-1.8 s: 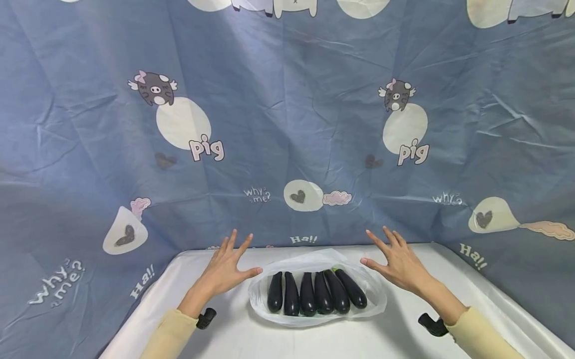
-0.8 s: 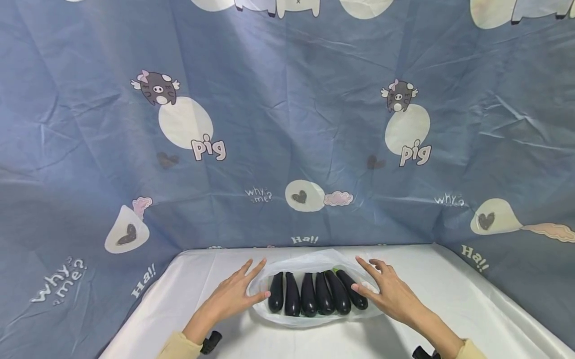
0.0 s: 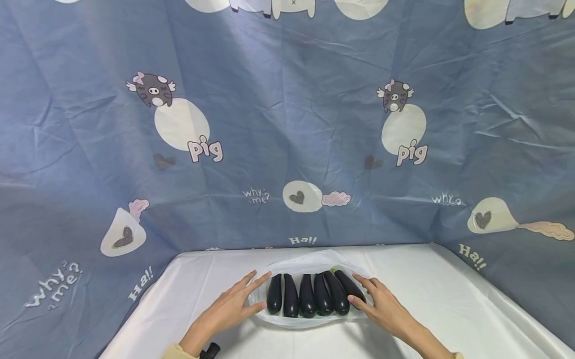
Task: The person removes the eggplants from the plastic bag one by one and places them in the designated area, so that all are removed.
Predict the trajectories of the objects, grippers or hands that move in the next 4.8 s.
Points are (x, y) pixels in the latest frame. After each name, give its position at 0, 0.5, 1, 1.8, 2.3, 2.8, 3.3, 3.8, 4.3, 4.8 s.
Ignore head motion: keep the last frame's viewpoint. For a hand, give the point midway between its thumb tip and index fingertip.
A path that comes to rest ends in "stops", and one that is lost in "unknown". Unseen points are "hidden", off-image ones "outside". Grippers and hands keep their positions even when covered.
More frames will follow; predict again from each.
right hand: (345, 285) (345, 286) (346, 286) (351, 279) (354, 279) (355, 282) (356, 285) (353, 290) (352, 294) (353, 298)

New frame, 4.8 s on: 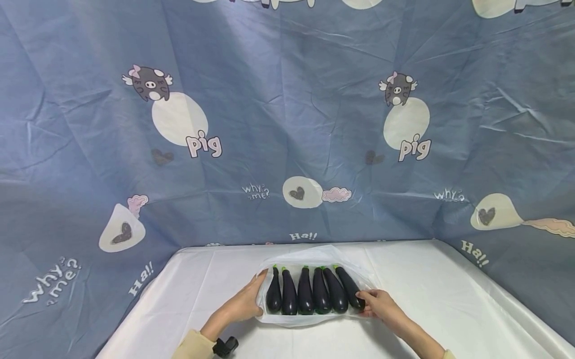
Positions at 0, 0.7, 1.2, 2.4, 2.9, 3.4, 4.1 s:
dark purple eggplant: (350, 288) (351, 290) (346, 291) (352, 280) (369, 263) (382, 257) (388, 264)
right hand: (353, 295) (350, 297) (346, 301) (355, 287) (371, 272) (384, 266) (389, 271)

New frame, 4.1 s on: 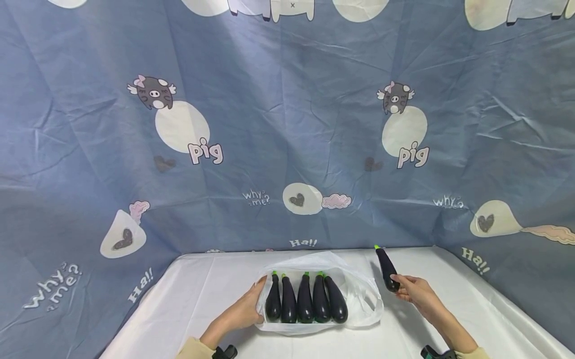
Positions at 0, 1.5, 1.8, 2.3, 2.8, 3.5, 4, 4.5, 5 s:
dark purple eggplant: (388, 270) (386, 283) (384, 283) stops
right hand: (390, 277) (388, 289) (387, 289) (386, 289) (390, 285) (388, 275) (380, 273) (363, 272) (349, 276)

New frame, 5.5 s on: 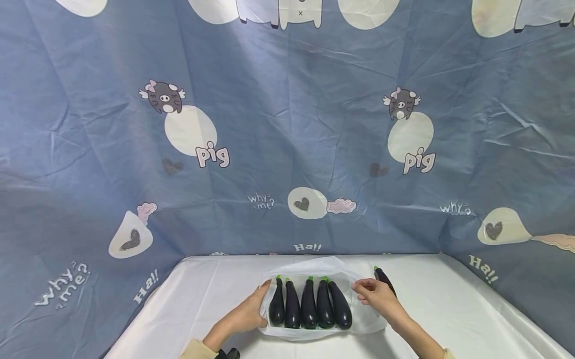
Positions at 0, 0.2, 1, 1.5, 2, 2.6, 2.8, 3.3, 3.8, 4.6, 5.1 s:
dark purple eggplant: (341, 305) (341, 305) (340, 305) (340, 305) (340, 305) (343, 304) (343, 304) (343, 304) (343, 307) (353, 295) (362, 287)
right hand: (347, 286) (344, 292) (340, 306) (340, 307) (338, 309) (341, 308) (342, 307) (341, 308) (343, 311) (353, 298) (364, 289)

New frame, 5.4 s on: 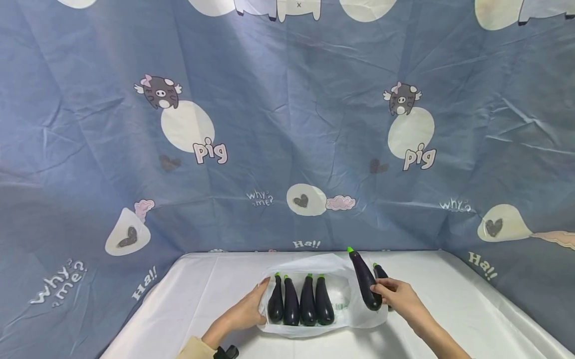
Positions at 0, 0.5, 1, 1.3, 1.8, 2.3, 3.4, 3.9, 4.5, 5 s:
dark purple eggplant: (367, 281) (381, 272) (391, 271) (396, 274) (400, 278) (403, 283) stops
right hand: (367, 284) (381, 276) (390, 275) (396, 277) (400, 280) (403, 285) (403, 286) (405, 281) (402, 276) (393, 272)

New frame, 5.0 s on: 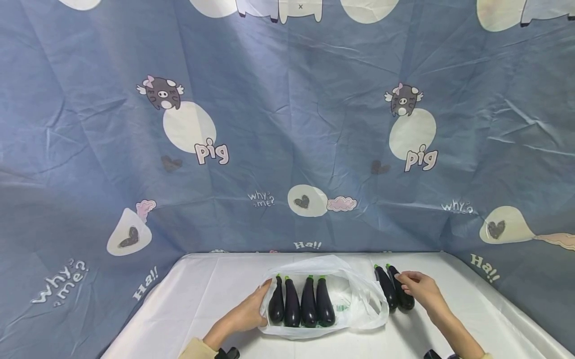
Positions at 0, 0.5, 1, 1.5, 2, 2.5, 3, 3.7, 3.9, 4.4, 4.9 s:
right hand: (394, 274) (384, 275) (371, 281) (364, 288) (356, 290) (346, 291) (336, 297) (326, 306) stops

